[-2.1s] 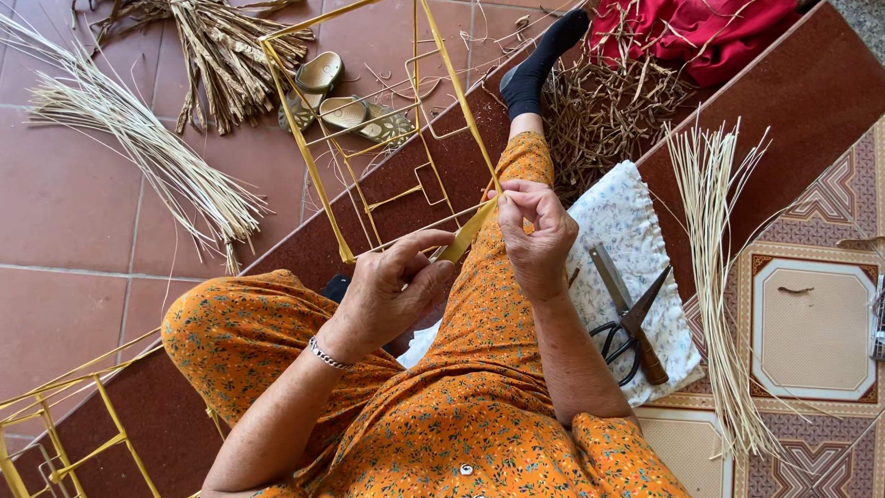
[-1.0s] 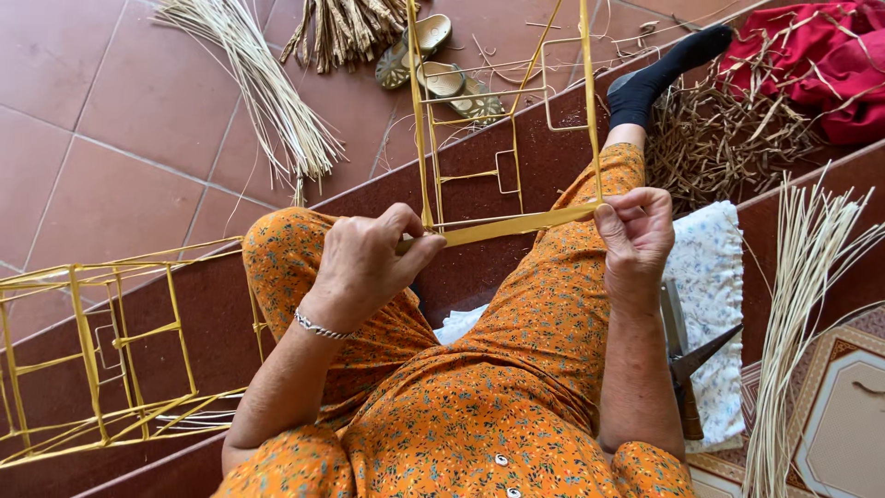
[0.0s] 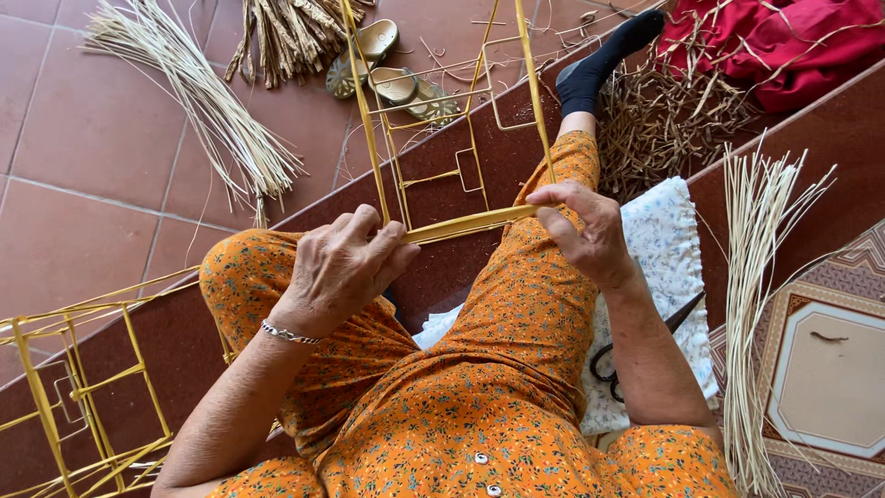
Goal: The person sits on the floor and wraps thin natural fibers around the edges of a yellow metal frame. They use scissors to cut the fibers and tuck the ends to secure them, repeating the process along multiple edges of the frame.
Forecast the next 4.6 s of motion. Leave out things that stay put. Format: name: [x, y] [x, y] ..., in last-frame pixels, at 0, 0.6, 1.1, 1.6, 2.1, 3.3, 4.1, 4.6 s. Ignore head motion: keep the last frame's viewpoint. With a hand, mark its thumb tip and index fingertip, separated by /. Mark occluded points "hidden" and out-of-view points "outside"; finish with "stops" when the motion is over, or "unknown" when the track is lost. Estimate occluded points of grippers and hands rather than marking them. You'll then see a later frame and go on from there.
yellow metal wire frame: [454, 104] [415, 107] [409, 91] [410, 94] [414, 88] [422, 96] [430, 120] [428, 122]
left hand: [406, 244]/[393, 237] [437, 246]/[426, 242] [445, 240]/[433, 235] [444, 242]/[432, 238] [447, 239]/[435, 236] [449, 245]/[436, 228] [371, 163]/[387, 164] [345, 147]/[357, 130]
right hand: [542, 206]/[534, 197] [537, 147]/[541, 139] [479, 201]/[470, 190] [525, 161]/[516, 151] [492, 187]/[477, 185] [472, 217]/[466, 200] [462, 243]/[463, 231] [461, 244]/[464, 234]

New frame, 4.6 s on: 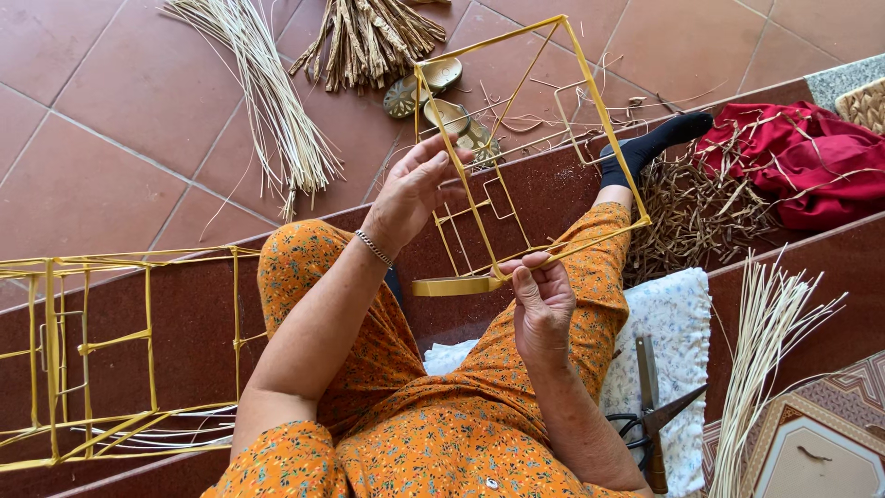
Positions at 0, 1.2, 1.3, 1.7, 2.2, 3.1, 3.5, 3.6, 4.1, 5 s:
yellow metal wire frame: [526, 155] [574, 140] [571, 155] [569, 160] [560, 139] [558, 143] [590, 167] [591, 162] [571, 152] [558, 141]
roll of yellow tape: [454, 286] [445, 276] [441, 281] hidden hidden [449, 248] [441, 273] hidden hidden hidden
large black scissors: [651, 422] [651, 422] [651, 422] [651, 422] [651, 422] [651, 422] [651, 422] [659, 405] [646, 411] [539, 349]
left hand: [444, 155]/[456, 143] [484, 284]/[483, 258] [477, 282]/[482, 255] [489, 276]/[486, 271] [506, 255]/[498, 259] [505, 264]/[497, 267] [478, 268]/[489, 227] [473, 272]/[480, 225] [489, 261]/[483, 245] [477, 260]/[474, 255]
right hand: [521, 271]/[526, 262] [497, 259]/[497, 251] [493, 263]/[489, 254] [584, 224]/[568, 215] [565, 229]/[544, 224] [617, 215]/[599, 215] [616, 343]/[608, 344] [614, 383]/[616, 389] [621, 427]/[649, 426] [564, 401]/[525, 339]

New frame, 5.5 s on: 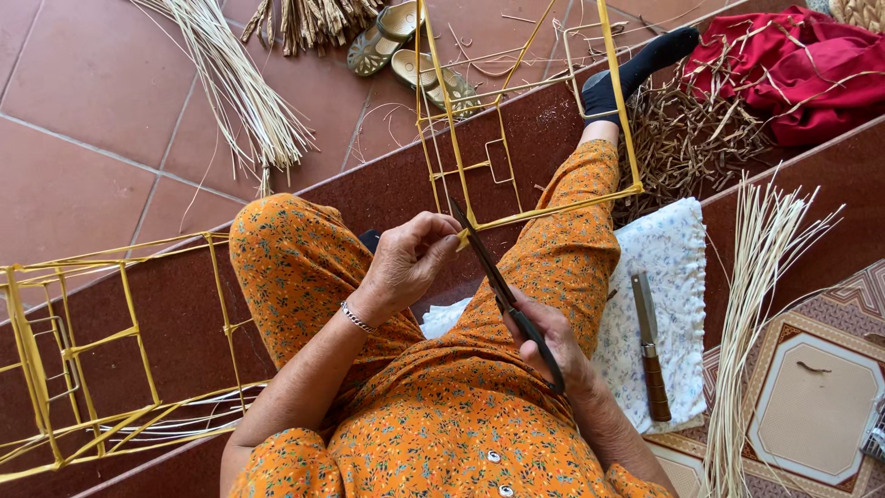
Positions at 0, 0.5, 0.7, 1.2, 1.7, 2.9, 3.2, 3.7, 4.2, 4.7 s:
yellow metal wire frame: [523, 97] [531, 102] [531, 102] [531, 102] [531, 102] [520, 81] [517, 79] [516, 79] [518, 75] [521, 73]
large black scissors: [512, 304] [574, 326] [638, 307] [623, 350] [623, 332] stops
left hand: [456, 241]/[455, 236] [447, 247]/[446, 249] [450, 256]/[445, 257] [466, 258]/[462, 253] [474, 286]/[475, 274] [449, 99]/[414, 89] [467, 93]/[427, 88] [462, 89]/[429, 79] [461, 92]/[445, 89] [469, 95]/[451, 97]
right hand: [524, 349]/[503, 284] [572, 362]/[565, 303] [612, 328]/[641, 309] [600, 378]/[632, 358] [503, 294]/[509, 279] [579, 50]/[589, 58] [582, 52]/[590, 58] [574, 59]/[587, 64] [565, 64]/[584, 63] [558, 59]/[558, 58]

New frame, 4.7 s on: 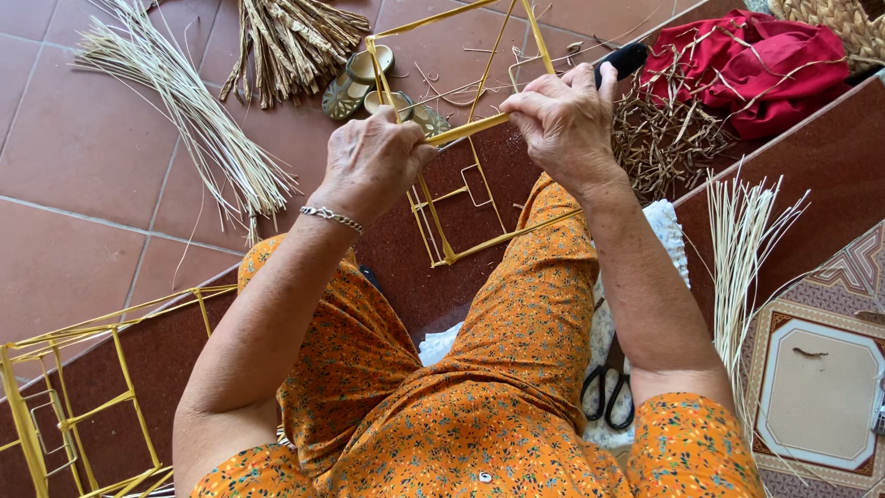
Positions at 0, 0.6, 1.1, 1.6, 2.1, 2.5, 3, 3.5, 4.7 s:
yellow metal wire frame: [473, 127] [470, 125] [450, 136] [465, 137] [451, 130] [451, 128] [451, 128] [458, 129] [457, 135]
roll of yellow tape: hidden hidden hidden hidden [415, 182] [404, 185] [389, 188] [395, 196] [389, 217]
left hand: [425, 150]/[408, 153] [427, 137]/[418, 144] [425, 155]/[422, 158] [426, 151]/[421, 149] [422, 152]/[424, 160] [424, 152]/[421, 155] [381, 159]/[374, 134] [399, 163]/[402, 158] [379, 177]/[382, 183]
right hand: [507, 112]/[507, 111] [504, 96]/[516, 102] [491, 104]/[501, 111] [459, 114]/[474, 127] [506, 106]/[504, 84] [512, 86]/[508, 77] [504, 84]/[499, 78] [485, 84]/[491, 75] [390, 184]/[400, 174]

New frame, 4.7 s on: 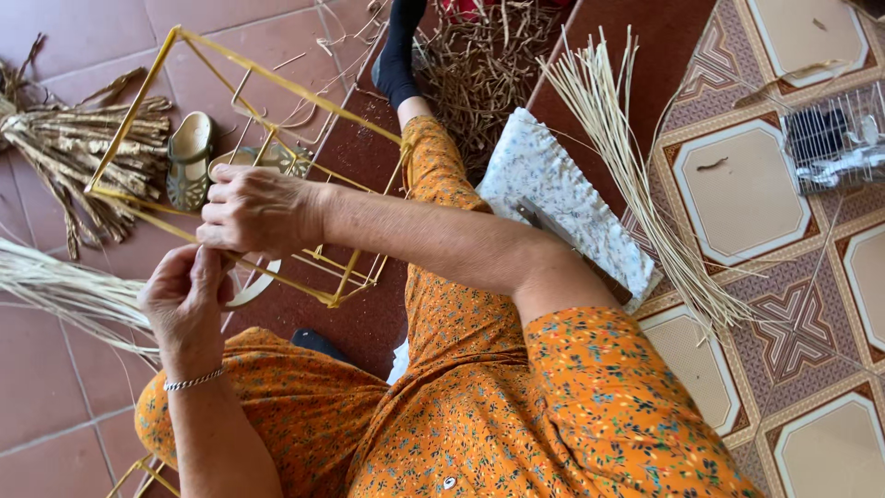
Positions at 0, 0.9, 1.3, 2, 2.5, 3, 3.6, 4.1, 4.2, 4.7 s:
yellow metal wire frame: [249, 166] [271, 190] [230, 164] [229, 162] [230, 166] [228, 163] [199, 164] [256, 150] [261, 143] [255, 175]
roll of yellow tape: [246, 277] [242, 292] [232, 261] [235, 253] [235, 250] [238, 243] [255, 303] [233, 286] [229, 283] [206, 264]
large black scissors: hidden [547, 283] [551, 269] [416, 285] [314, 293] [272, 280] [294, 332] [544, 231] [553, 257] [500, 229]
left hand: [206, 250]/[217, 251] [192, 252]/[190, 280] [191, 259]/[199, 249] [223, 229]/[227, 225] [222, 224]/[229, 219] [231, 221]/[234, 216] [240, 287]/[244, 283] [354, 288]/[347, 289] [346, 278]/[339, 282] [178, 248]/[177, 254]
right hand: [222, 249]/[225, 234] [545, 319]/[554, 301] [551, 297]/[565, 275] [495, 288]/[430, 250] [355, 263]/[358, 261] [308, 248]/[341, 259] [393, 313]/[353, 251] [548, 253]/[570, 216] [550, 269]/[574, 235] [461, 226]/[461, 197]

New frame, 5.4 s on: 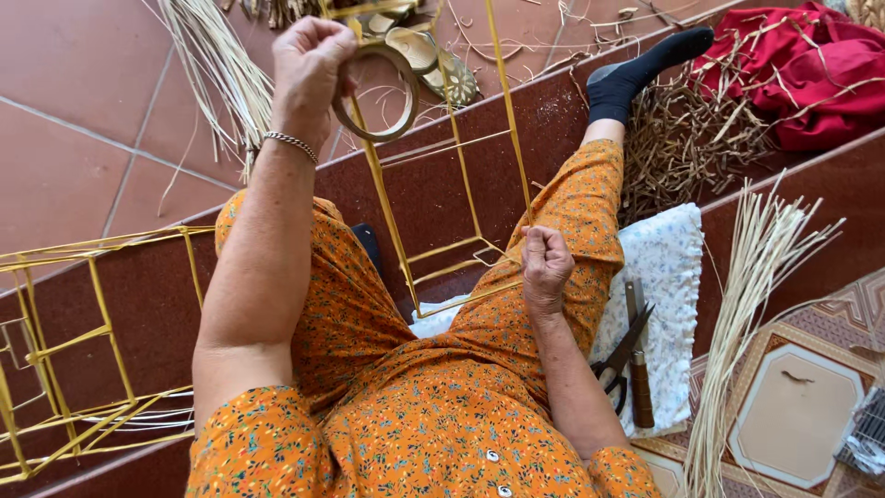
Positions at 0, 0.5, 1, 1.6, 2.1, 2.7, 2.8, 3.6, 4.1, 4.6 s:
roll of yellow tape: [375, 93] [386, 130] hidden hidden [437, 157] [449, 149] [447, 144] hidden hidden [329, 180]
left hand: [349, 28]/[347, 35] [382, 78]/[381, 78] [454, 204]/[445, 192] [447, 210]/[444, 188] [453, 154]/[457, 142] [447, 135]/[450, 133] [445, 132]/[448, 130] [389, 155]/[361, 154] [383, 153]/[361, 151] [390, 162]/[379, 161]
right hand: [532, 230]/[524, 233] [527, 230]/[530, 220] [455, 194]/[455, 183] [465, 192]/[463, 190] [510, 118]/[515, 124] [506, 113]/[518, 104] [507, 116]/[525, 98] [501, 116]/[511, 112] [499, 114]/[496, 114] [479, 132]/[482, 126]

